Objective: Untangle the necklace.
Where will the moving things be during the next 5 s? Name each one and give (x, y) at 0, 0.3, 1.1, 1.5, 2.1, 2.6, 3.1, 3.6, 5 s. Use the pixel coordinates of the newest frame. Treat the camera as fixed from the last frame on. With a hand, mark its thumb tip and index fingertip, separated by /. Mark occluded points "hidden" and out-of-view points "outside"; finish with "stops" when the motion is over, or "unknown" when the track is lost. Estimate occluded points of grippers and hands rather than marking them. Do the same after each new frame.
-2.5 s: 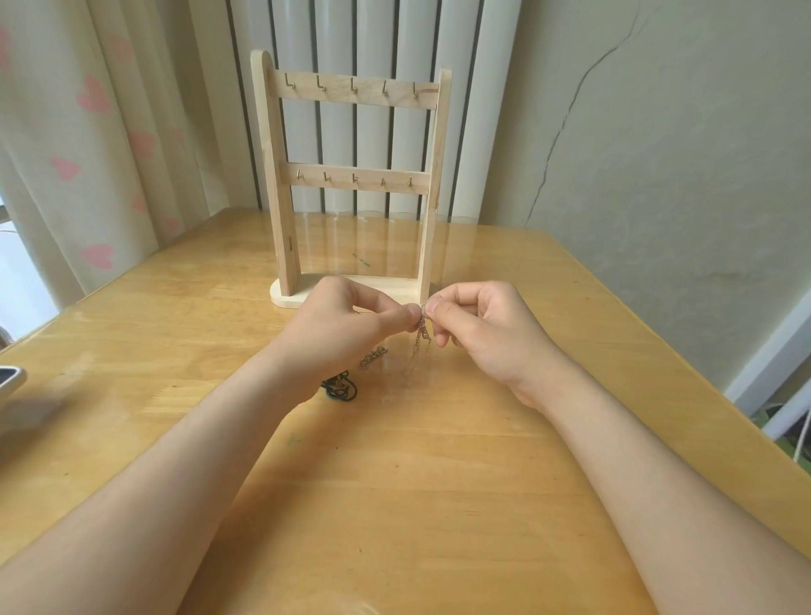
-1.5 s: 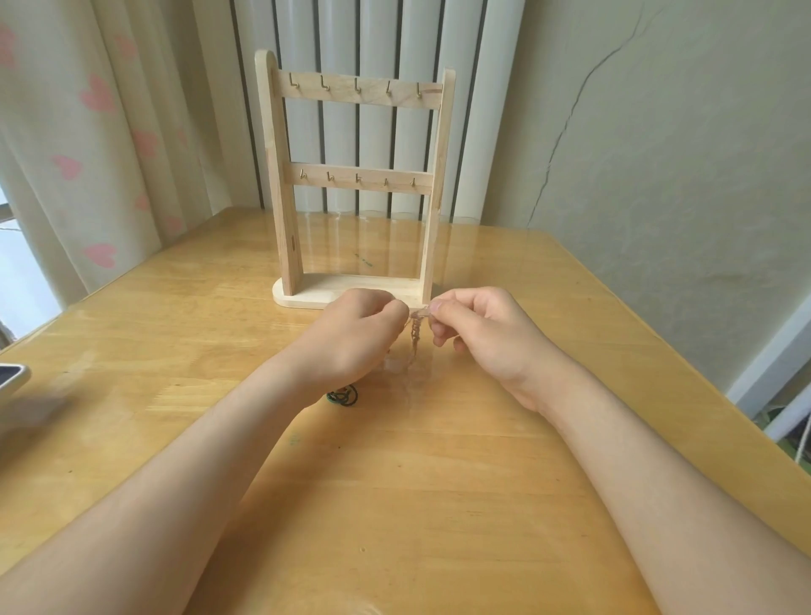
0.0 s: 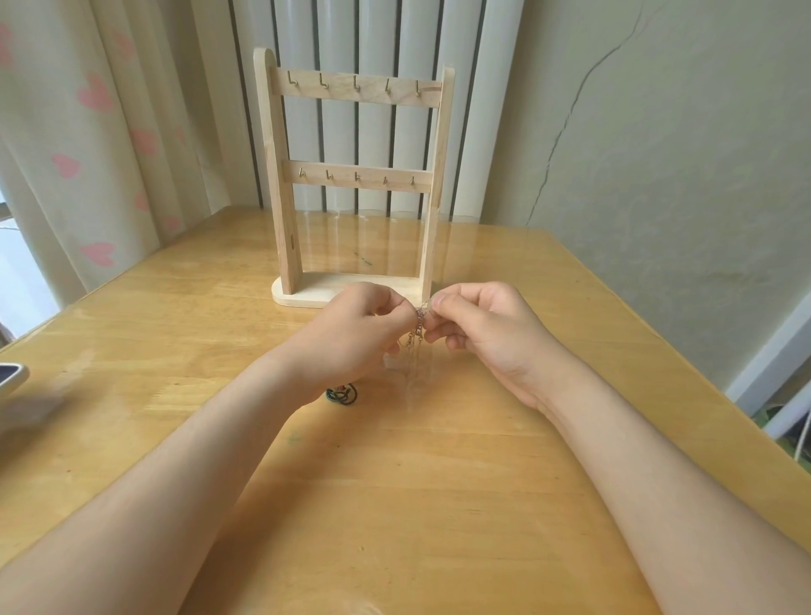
thin metal chain necklace: (418, 327) (421, 327) (422, 320) (423, 316) (422, 310) (421, 314) (416, 312) (416, 306) (397, 283)
left hand: (404, 313)/(398, 337) (416, 312)/(414, 342) (413, 302)/(414, 326) (420, 297)/(423, 316) (414, 296)/(419, 310) (423, 287)/(426, 307) (401, 273)/(407, 291) (400, 278)/(403, 293) (392, 271)/(400, 251)
right hand: (434, 307)/(426, 323) (437, 307)/(433, 314) (433, 313)/(432, 309) (426, 313)/(430, 300) (425, 308)/(437, 286) (422, 313)/(435, 268) (432, 307)/(433, 280) (412, 311)/(430, 307) (418, 324)/(427, 308)

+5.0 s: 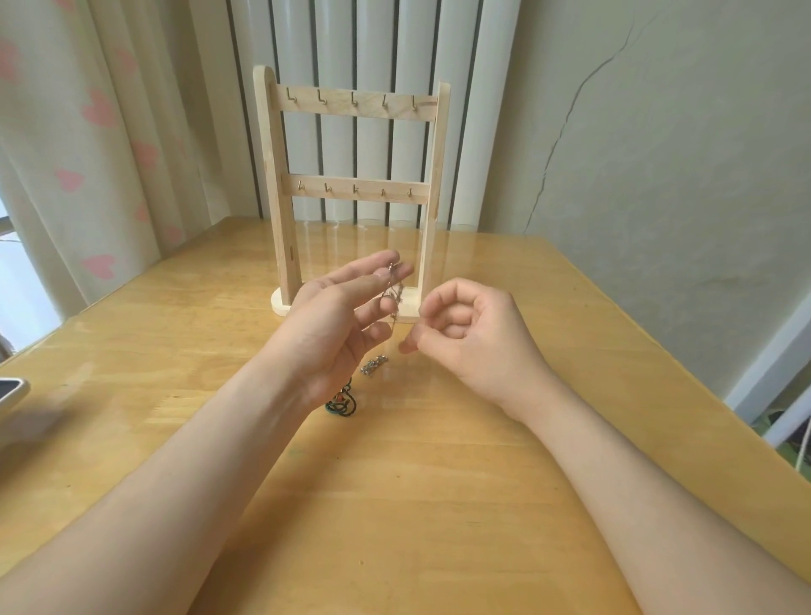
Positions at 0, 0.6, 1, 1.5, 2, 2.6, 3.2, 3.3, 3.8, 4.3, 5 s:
thin metal chain necklace: (395, 294) (408, 309) (407, 300) (408, 299) (414, 318) (401, 337) (412, 315) stops
left hand: (390, 283)/(398, 262) (389, 307)/(388, 270) (399, 289)/(399, 296) (409, 297)/(412, 299) (410, 296)/(411, 319) (413, 267)/(398, 315) (394, 265)/(391, 316) (401, 265)/(394, 313) (370, 329)/(383, 311) (393, 277)/(397, 319) (389, 287)/(396, 308)
right hand: (417, 334)/(425, 318) (421, 306)/(412, 312) (438, 288)/(438, 296) (438, 284)/(433, 287) (423, 294)/(416, 308) (407, 308)/(404, 325) (461, 271)/(456, 285) (463, 268)/(455, 273) (466, 302)/(478, 281) (475, 278)/(472, 308) (468, 279)/(440, 315)

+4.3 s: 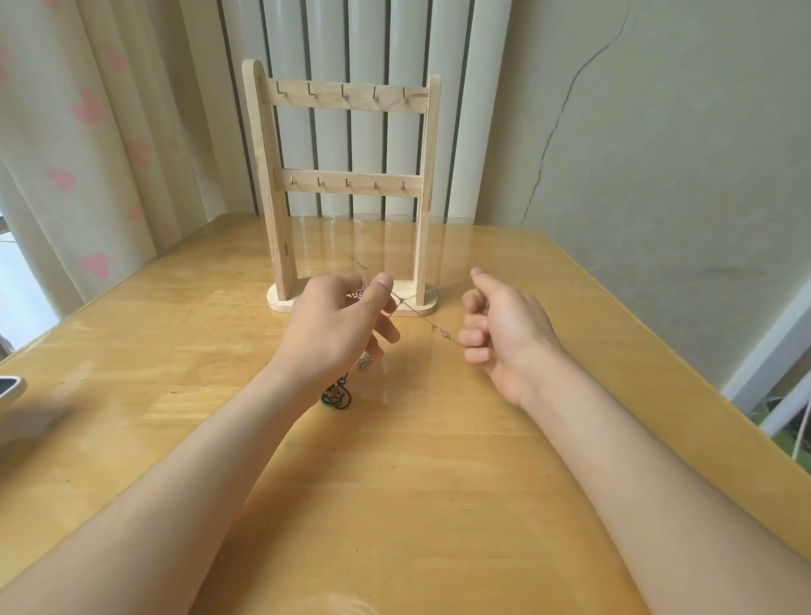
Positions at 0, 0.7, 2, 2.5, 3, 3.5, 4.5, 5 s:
thin metal chain necklace: (405, 304) (407, 310) (420, 327) (438, 351) (422, 345) (418, 351) (429, 342) (431, 344)
left hand: (386, 271)/(390, 312) (382, 281)/(389, 301) (389, 321)/(402, 342) (413, 344)/(426, 356) (417, 333)/(412, 343) (410, 329)/(396, 347) (410, 321)/(409, 334) (415, 326)/(414, 332)
right hand: (469, 270)/(465, 301) (461, 271)/(434, 308) (439, 309)/(437, 322) (445, 310)/(438, 328) (453, 307)/(454, 338) (429, 348)/(430, 332) (429, 320)/(424, 333) (427, 320)/(423, 343)

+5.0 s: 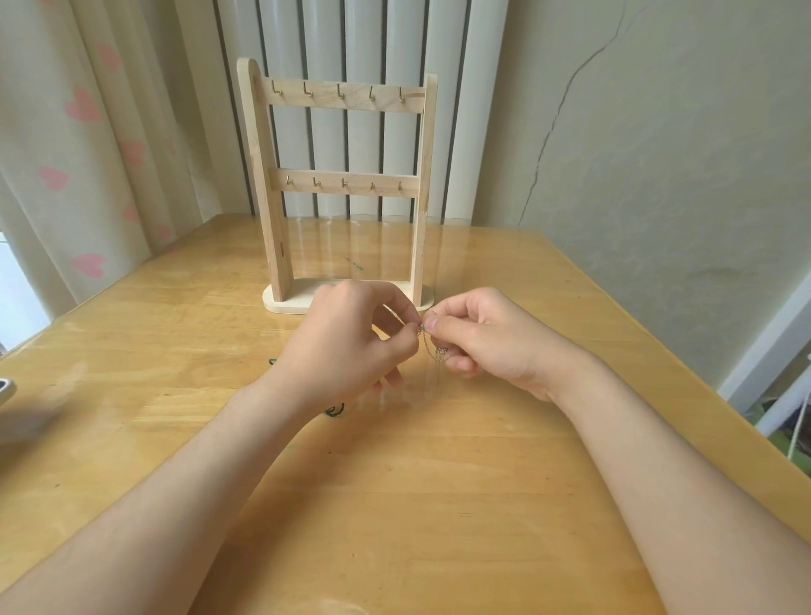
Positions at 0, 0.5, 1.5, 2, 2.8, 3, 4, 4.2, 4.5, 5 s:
left hand: (412, 326)/(411, 333) (414, 327)/(416, 337) (410, 349)/(427, 345) (424, 331)/(426, 339) (419, 331)/(420, 339) (418, 333)/(421, 331) (410, 325)/(410, 324) (414, 324)/(412, 324) (416, 327)/(415, 328) (414, 341)/(409, 348)
right hand: (424, 321)/(420, 344) (428, 330)/(433, 349) (436, 319)/(425, 335) (433, 316)/(422, 337) (429, 320)/(417, 339) (427, 318)/(419, 337) (423, 316)/(415, 333) (427, 316)/(427, 312) (430, 334)/(442, 302) (429, 331)/(425, 308)

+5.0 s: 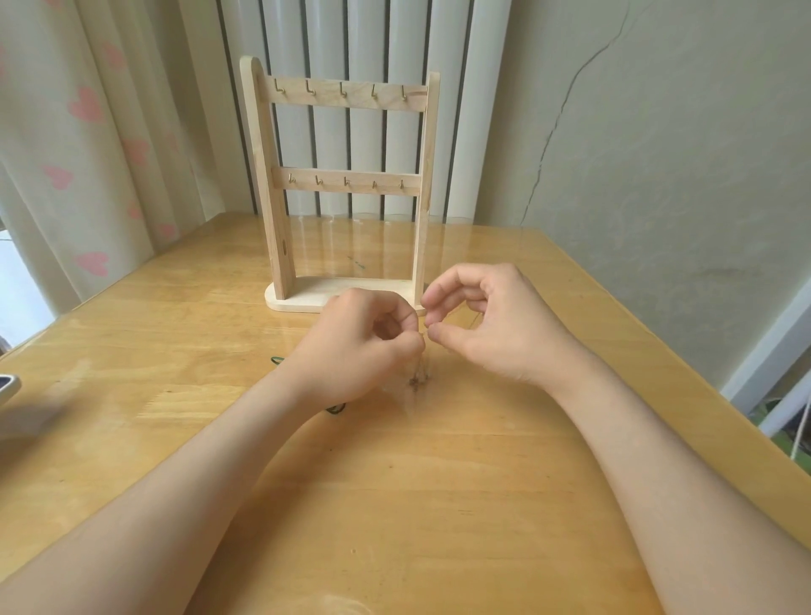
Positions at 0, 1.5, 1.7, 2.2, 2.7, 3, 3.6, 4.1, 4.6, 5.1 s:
thin metal chain necklace: (422, 353) (438, 313) (440, 318) (426, 319) (433, 315) (435, 338) (437, 350) (438, 352) (415, 372) (409, 376)
left hand: (415, 339)/(411, 346) (432, 322)/(436, 338) (413, 325)/(434, 323) (415, 296)/(419, 315) (413, 317)/(412, 340) (415, 324)/(419, 344) (425, 343)/(425, 355) (433, 353)/(433, 363) (420, 346)/(422, 352) (418, 347)/(424, 356)
right hand: (431, 329)/(426, 306) (452, 276)/(461, 258) (447, 288)/(448, 275) (443, 301)/(440, 305) (452, 258)/(452, 275) (445, 262)/(452, 284) (441, 274)/(449, 297) (444, 315)/(437, 319) (440, 320)/(446, 303) (426, 341)/(434, 294)

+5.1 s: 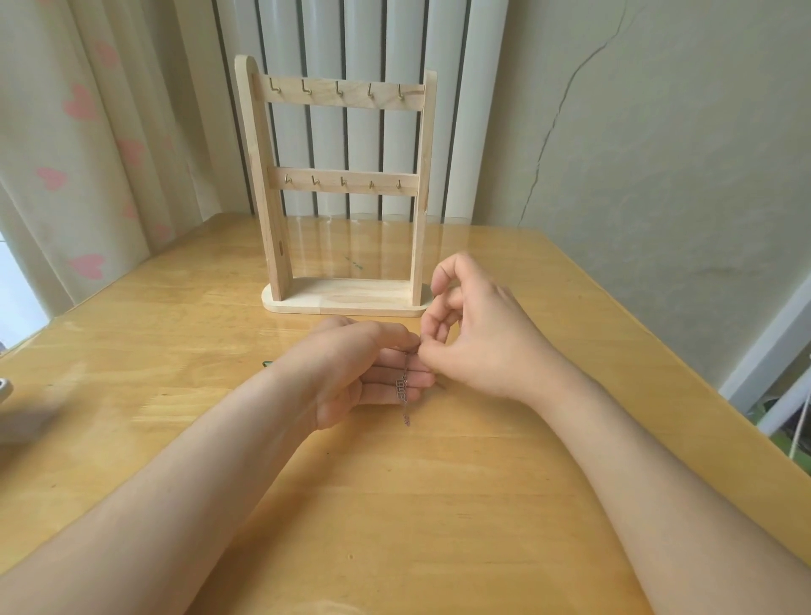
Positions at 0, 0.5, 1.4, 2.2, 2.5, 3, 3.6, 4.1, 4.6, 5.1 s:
thin metal chain necklace: (407, 378) (421, 360) (427, 346) (434, 349) (434, 357) (431, 350) (435, 366) (431, 375) (432, 378) (434, 385)
left hand: (415, 349)/(422, 358) (408, 343)/(412, 355) (416, 323)/(415, 335) (426, 333)/(427, 339) (400, 327)/(417, 339) (431, 334)/(430, 337) (433, 344)/(430, 350) (430, 345)/(427, 351) (429, 348)/(429, 354) (431, 358)/(423, 361)
right hand: (424, 342)/(432, 295) (426, 338)/(437, 302) (431, 321)/(448, 295) (439, 333)/(443, 298) (440, 338)/(453, 300) (437, 341)/(453, 306) (439, 352)/(451, 319) (436, 351)/(455, 325) (436, 353)/(440, 319) (431, 358)/(430, 318)

